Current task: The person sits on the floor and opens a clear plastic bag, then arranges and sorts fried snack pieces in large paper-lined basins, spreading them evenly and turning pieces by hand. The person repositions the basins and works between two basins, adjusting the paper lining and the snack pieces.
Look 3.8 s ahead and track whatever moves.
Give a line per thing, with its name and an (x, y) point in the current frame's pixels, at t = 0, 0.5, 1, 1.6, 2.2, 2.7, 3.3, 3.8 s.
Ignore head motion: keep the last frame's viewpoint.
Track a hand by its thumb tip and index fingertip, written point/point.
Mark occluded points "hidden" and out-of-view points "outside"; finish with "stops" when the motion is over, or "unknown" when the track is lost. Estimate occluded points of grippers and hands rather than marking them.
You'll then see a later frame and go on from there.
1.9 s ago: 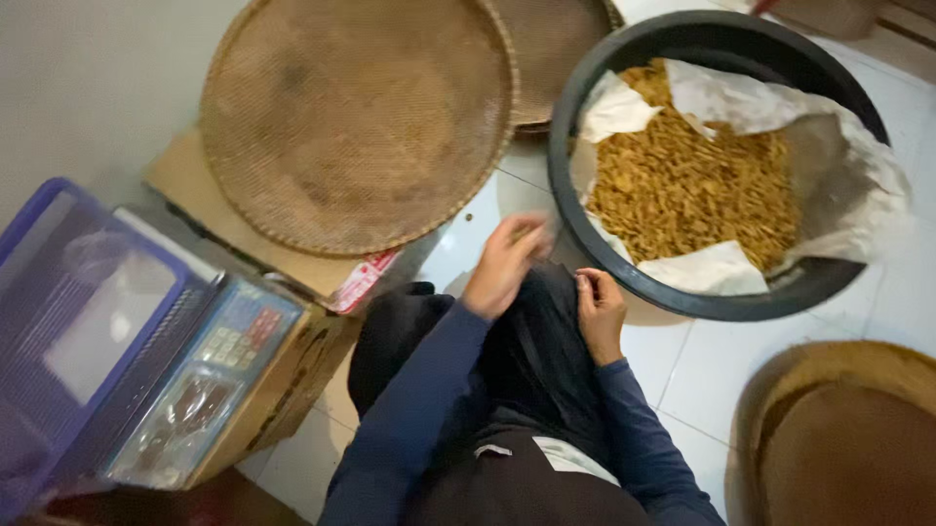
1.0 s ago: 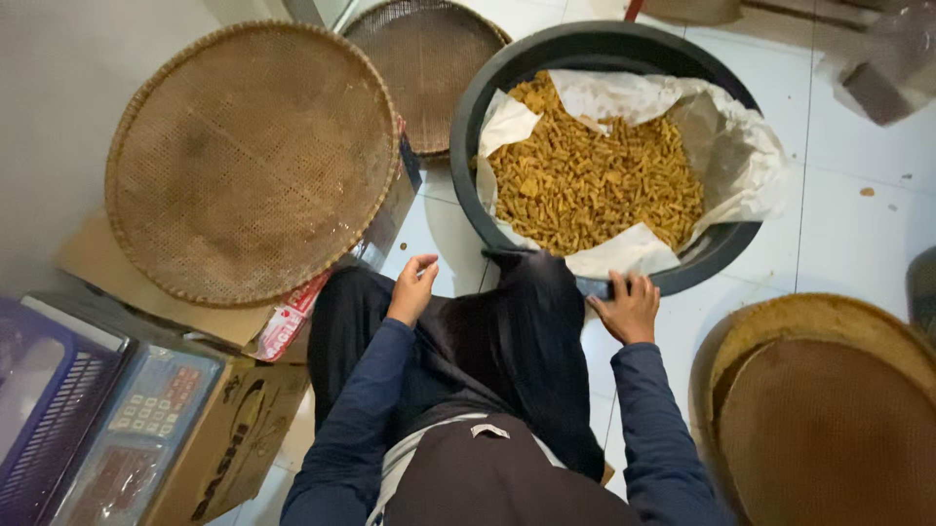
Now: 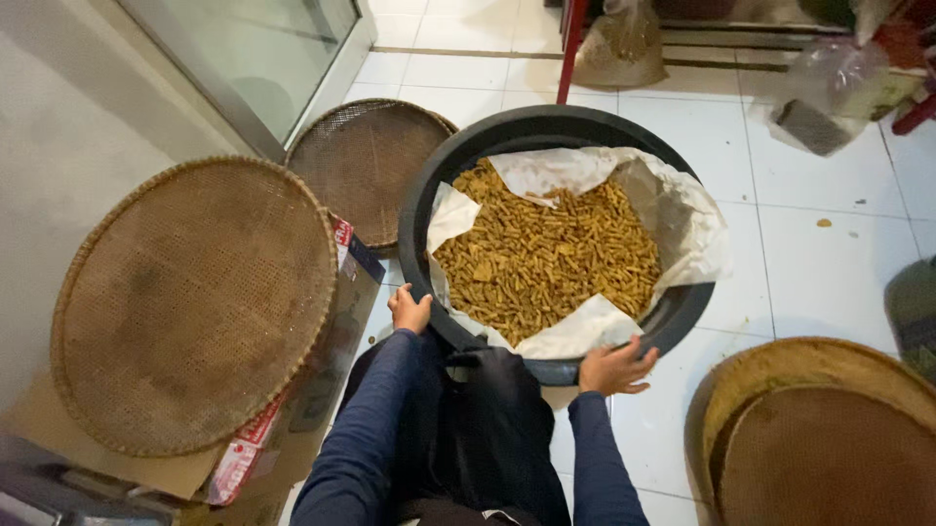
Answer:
large black paper-lined basin of fried snacks: (557, 243) (554, 232) (556, 221) (545, 198) (539, 160) (550, 146) (575, 126) (590, 115)
left hand: (438, 281)/(406, 265) (449, 252)/(391, 239) (453, 247)/(399, 240) (436, 197)/(394, 180) (410, 169)/(392, 164) (421, 172)/(401, 163) (439, 174)/(429, 198) (451, 160)/(445, 186)
right hand: (609, 335)/(638, 322) (614, 328)/(640, 313) (625, 315)/(668, 311) (638, 273)/(678, 296) (632, 255)/(683, 272) unknown

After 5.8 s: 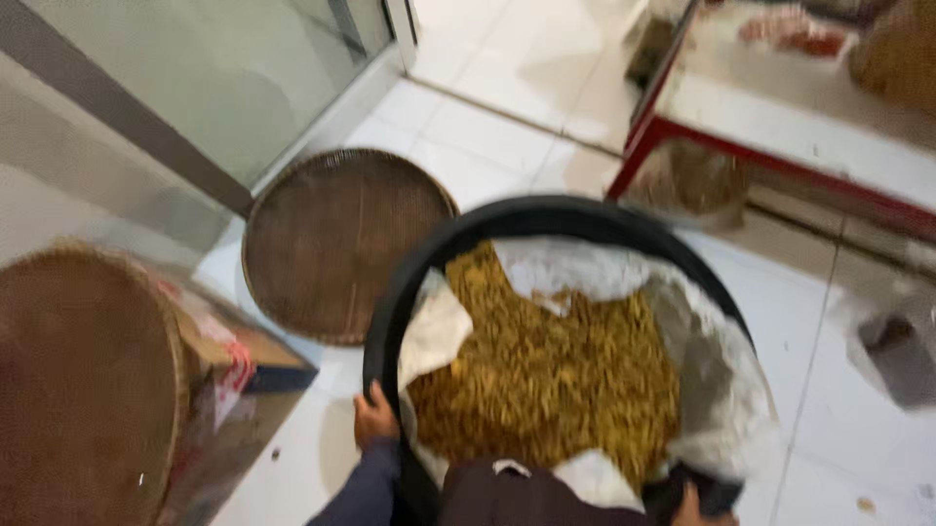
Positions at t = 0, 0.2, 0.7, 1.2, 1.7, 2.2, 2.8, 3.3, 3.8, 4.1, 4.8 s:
large black paper-lined basin of fried snacks: (559, 377) (553, 397) (518, 448) (502, 431) (507, 411) (501, 418) (500, 419) (502, 426) (501, 410) stops
left hand: (374, 373)/(366, 385) (369, 392)/(355, 397) (349, 452)/(317, 433) (332, 428)/(307, 408) (333, 423)/(309, 400) (330, 431)/(307, 408) (329, 429)/(306, 408) (334, 427)/(310, 408) (333, 399)/(313, 379) stops
right hand: (690, 451)/(738, 492) (686, 486)/(733, 523) outside (554, 513)/(570, 496) (501, 360)/(528, 337) (519, 395)/(519, 380) (512, 403)/(528, 392) (460, 320)/(465, 297) (438, 301)/(452, 281) (463, 413)/(464, 380) (367, 352)/(373, 322)

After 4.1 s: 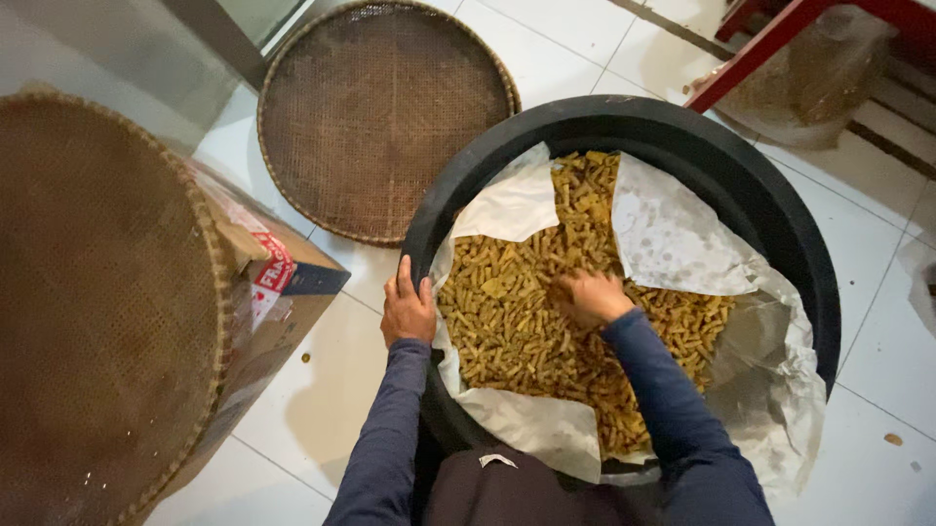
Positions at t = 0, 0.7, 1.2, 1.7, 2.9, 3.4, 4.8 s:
large black paper-lined basin of fried snacks: (620, 304) (616, 302) (615, 308) (616, 300) (599, 313) (587, 325) (599, 328)
small dark snack scrap: hidden hidden hidden (534, 296) (608, 261) (662, 358) outside
left hand: (426, 281)/(403, 257) (426, 281)/(402, 258) (425, 281)/(399, 257) (423, 282)/(399, 259) (418, 287)/(394, 262) (415, 299)/(388, 275) (422, 361)/(389, 336)
right hand: (559, 310)/(558, 277) (465, 236)/(469, 203) (469, 255)/(476, 225) (545, 313)/(541, 299) (624, 283)/(625, 272) (691, 421)/(701, 412) (652, 333)/(665, 322)

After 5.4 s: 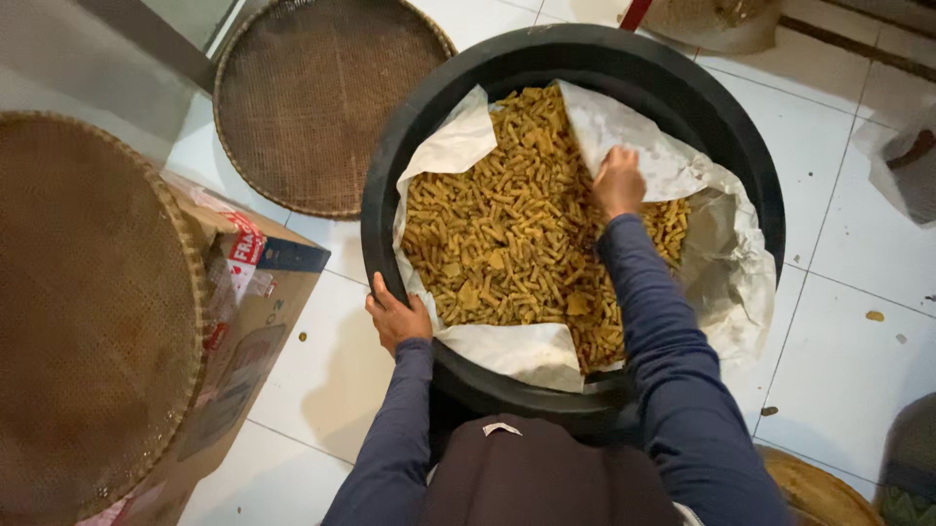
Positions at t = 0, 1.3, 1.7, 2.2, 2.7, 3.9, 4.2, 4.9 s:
handful of golden fried snack pieces: hidden (576, 291) (530, 279) (500, 261) (528, 279) (460, 280) (459, 288) (467, 297)
right hand: (607, 156)/(610, 154) (561, 306)/(567, 273) (527, 274)/(536, 267) (496, 278)/(489, 259) (522, 276)/(528, 263) (446, 291)/(443, 266) (446, 295)/(455, 271) (452, 306)/(452, 285)

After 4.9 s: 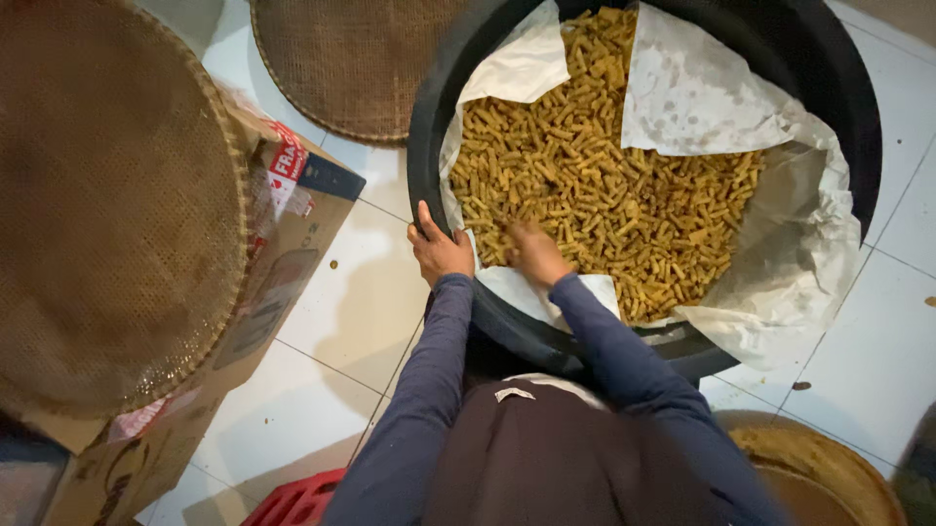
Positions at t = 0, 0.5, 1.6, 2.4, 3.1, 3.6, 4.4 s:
handful of golden fried snack pieces: (518, 237) (515, 236) (554, 206) (516, 204) (575, 196) (554, 222) (535, 248)
right hand: (502, 244)/(503, 223) (501, 251)/(500, 231) (573, 184)/(546, 175) (509, 204)/(514, 182) (551, 186)/(558, 182) (538, 224)/(546, 213) (521, 255)/(528, 240)

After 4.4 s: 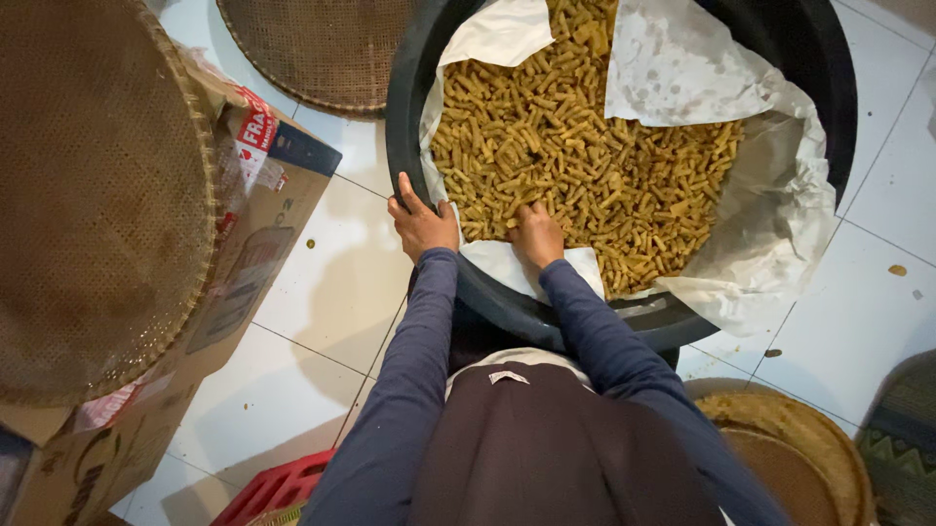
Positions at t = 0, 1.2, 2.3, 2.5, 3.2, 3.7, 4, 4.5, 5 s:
handful of golden fried snack pieces: (521, 221) (587, 220) (523, 224) (554, 223) (529, 212) (525, 214) (520, 215) (527, 217) (669, 222)
right hand: (507, 228)/(514, 213) (603, 191)/(578, 193) (516, 226)/(512, 215) (540, 221)/(549, 214) (519, 227)/(512, 207) (517, 227)/(509, 212) (516, 229)/(505, 213) (515, 230)/(513, 207) (663, 221)/(676, 215)

